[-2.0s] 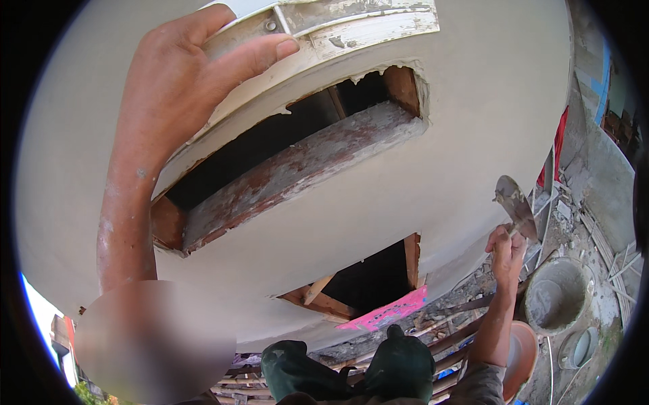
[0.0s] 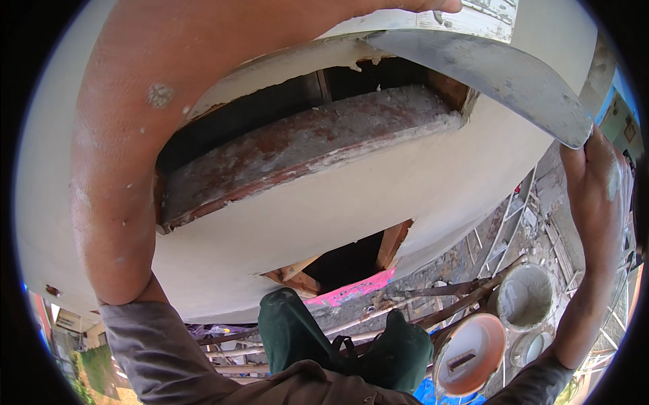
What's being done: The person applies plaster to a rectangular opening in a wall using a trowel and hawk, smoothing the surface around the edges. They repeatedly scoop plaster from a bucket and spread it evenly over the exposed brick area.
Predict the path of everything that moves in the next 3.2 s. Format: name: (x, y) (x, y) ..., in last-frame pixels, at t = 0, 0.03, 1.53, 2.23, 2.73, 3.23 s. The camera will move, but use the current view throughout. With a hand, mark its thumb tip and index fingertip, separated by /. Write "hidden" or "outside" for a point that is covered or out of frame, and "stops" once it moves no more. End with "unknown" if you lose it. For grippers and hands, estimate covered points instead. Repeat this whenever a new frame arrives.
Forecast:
pointed steel trowel with wooden handle: (512, 83) (518, 80) (531, 76) (569, 111) (514, 93) (520, 78)
white rectangular plastering float: (441, 18) (443, 16) (424, 25) (454, 24) (436, 16) (428, 21)
left hand: outside outside (465, 11)/outside (478, 26)/outside (470, 27)/outside (483, 30)/outside
right hand: (565, 125)/(577, 145) (569, 124)/(581, 144) (584, 133)/(589, 140) (601, 151)/(609, 169) (563, 135)/(573, 152) (568, 118)/(578, 135)

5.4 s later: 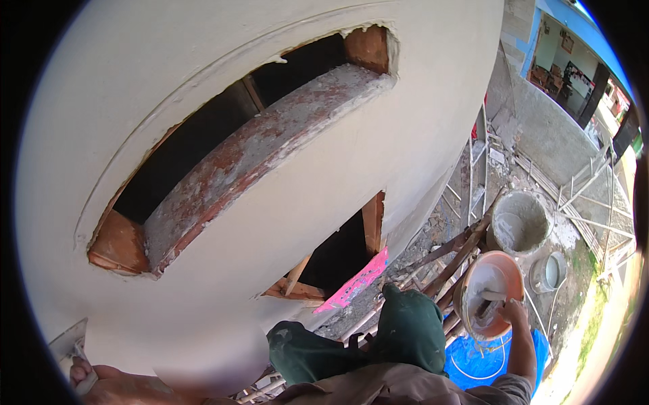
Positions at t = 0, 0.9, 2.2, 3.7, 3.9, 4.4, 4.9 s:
pointed steel trowel with wooden handle: (487, 302) (456, 259) (470, 192) (452, 234) (436, 217) (394, 252) (440, 195)
white rectangular plastering float: (69, 349) (107, 395) (286, 396) (291, 391) (294, 389) (292, 389) hidden
right hand: (500, 308)/(507, 308) (464, 251)/(468, 256) (459, 233)/(457, 228) (458, 269)/(461, 260) (440, 262)/(440, 254) (405, 271)/(404, 260) (455, 250)/(456, 230)

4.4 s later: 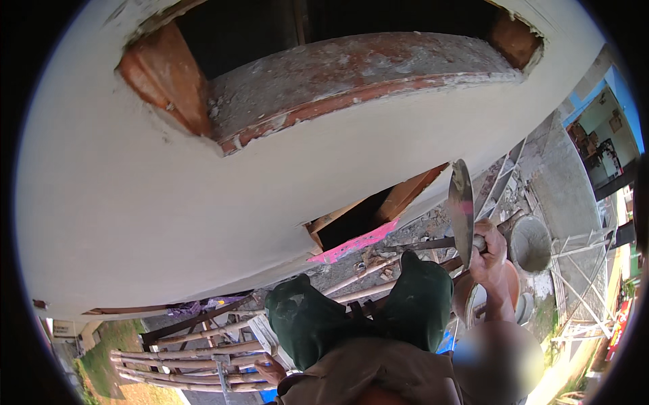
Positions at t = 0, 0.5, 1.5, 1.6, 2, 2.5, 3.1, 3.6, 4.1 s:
pointed steel trowel with wooden handle: (462, 221) (507, 187) (511, 149) (511, 147) (512, 153) (512, 149) (511, 150) (524, 158) (524, 155)
left hand: (264, 353)/(256, 361) (456, 204)/(452, 188) (500, 119)/(489, 134) (501, 116)/(490, 132) (500, 119)/(488, 136) (503, 114)/(491, 130) (500, 116)/(487, 131) (514, 123)/(499, 139) (510, 114)/(497, 132)
right hand: (466, 242)/(469, 231) (503, 240)/(508, 223) (516, 201)/(516, 186) (515, 198)/(514, 184) (518, 204)/(516, 191) (520, 203)/(519, 189) (521, 202)/(516, 193) (536, 218)/(538, 199) (543, 207)/(545, 187)

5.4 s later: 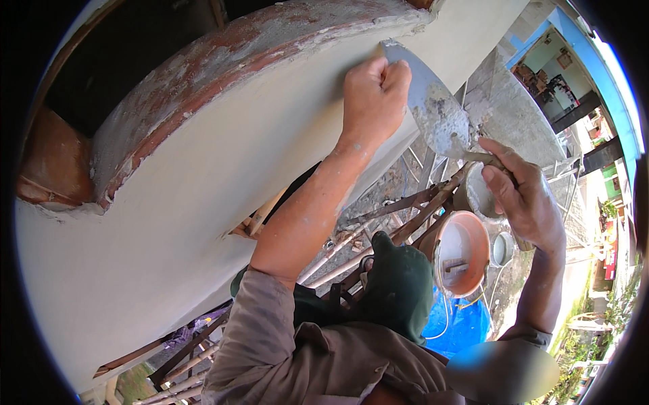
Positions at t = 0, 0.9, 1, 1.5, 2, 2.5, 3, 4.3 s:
pointed steel trowel with wooden handle: (439, 113) (400, 144) (392, 149) (351, 182) (300, 219) (251, 256) (227, 277) (271, 274)
left hand: (402, 64)/(392, 94) (355, 84)/(342, 121) (348, 87)/(335, 126) (303, 113)/(291, 159) (251, 145)/(246, 192) (197, 194)/(203, 234) (179, 217)/(184, 257) (216, 259)/(219, 277)
right hand: (486, 169)/(483, 140) (456, 215)/(462, 175) (451, 223)/(457, 180) (419, 265)/(430, 213) (381, 308)/(398, 253) (337, 353)/(363, 289) (314, 373)/(334, 313) (346, 344)/(363, 301)

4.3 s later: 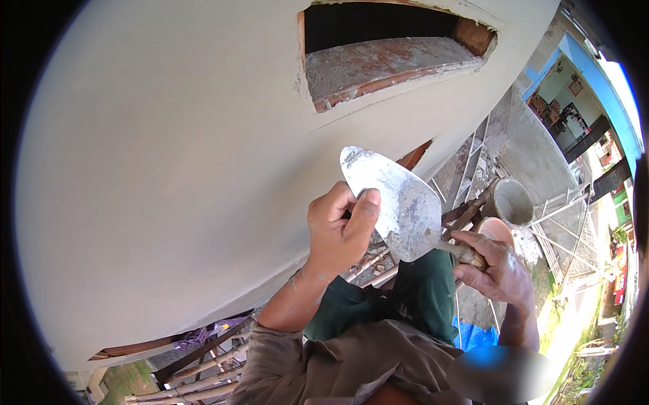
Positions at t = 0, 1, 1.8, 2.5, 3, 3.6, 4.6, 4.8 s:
pointed steel trowel with wooden handle: (406, 213) (449, 156) (503, 72) (515, 76) (510, 68) (512, 67) (518, 69) (518, 73)
left hand: (373, 191)/(363, 214) (440, 138)/(429, 150) (490, 60)/(477, 64) (495, 76)/(481, 73) (500, 62)/(485, 60) (500, 58)/(486, 56) (514, 54)/(495, 52) (515, 56)/(494, 57)
right hand: (454, 274)/(457, 246) (462, 200)/(454, 195) (509, 120)/(510, 113) (518, 122)/(518, 116) (517, 116)/(518, 109) (519, 112)/(518, 108) (522, 114)/(525, 108) (521, 119)/(525, 111)

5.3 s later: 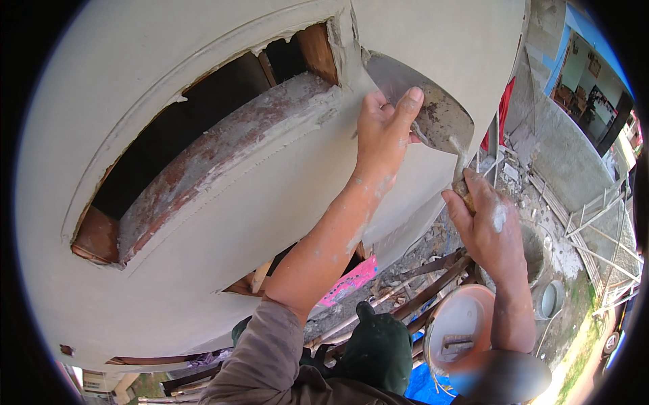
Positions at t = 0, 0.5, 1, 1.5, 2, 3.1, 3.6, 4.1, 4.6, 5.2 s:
pointed steel trowel with wooden handle: (434, 111) (434, 140) (434, 115) (430, 144) (431, 141) (357, 131) (402, 87) (406, 163) (427, 101) (401, 73)
left hand: (416, 87)/(401, 98) (421, 114)/(404, 119) (418, 97)/(400, 106) (413, 124)/(400, 132) (417, 125)/(400, 129) (347, 168)/(347, 178) (334, 198)/(336, 197) (354, 195)/(354, 191) (338, 241)/(341, 238) (330, 296)/(329, 288)
right hand: (450, 196)/(466, 174) (449, 216)/(464, 196) (446, 202)/(461, 181) (440, 218)/(456, 198) (441, 221)/(457, 202) (374, 196)/(360, 198) (417, 173)/(392, 169) (408, 235)/(398, 227) (448, 175)/(466, 160) (456, 131)/(482, 104)

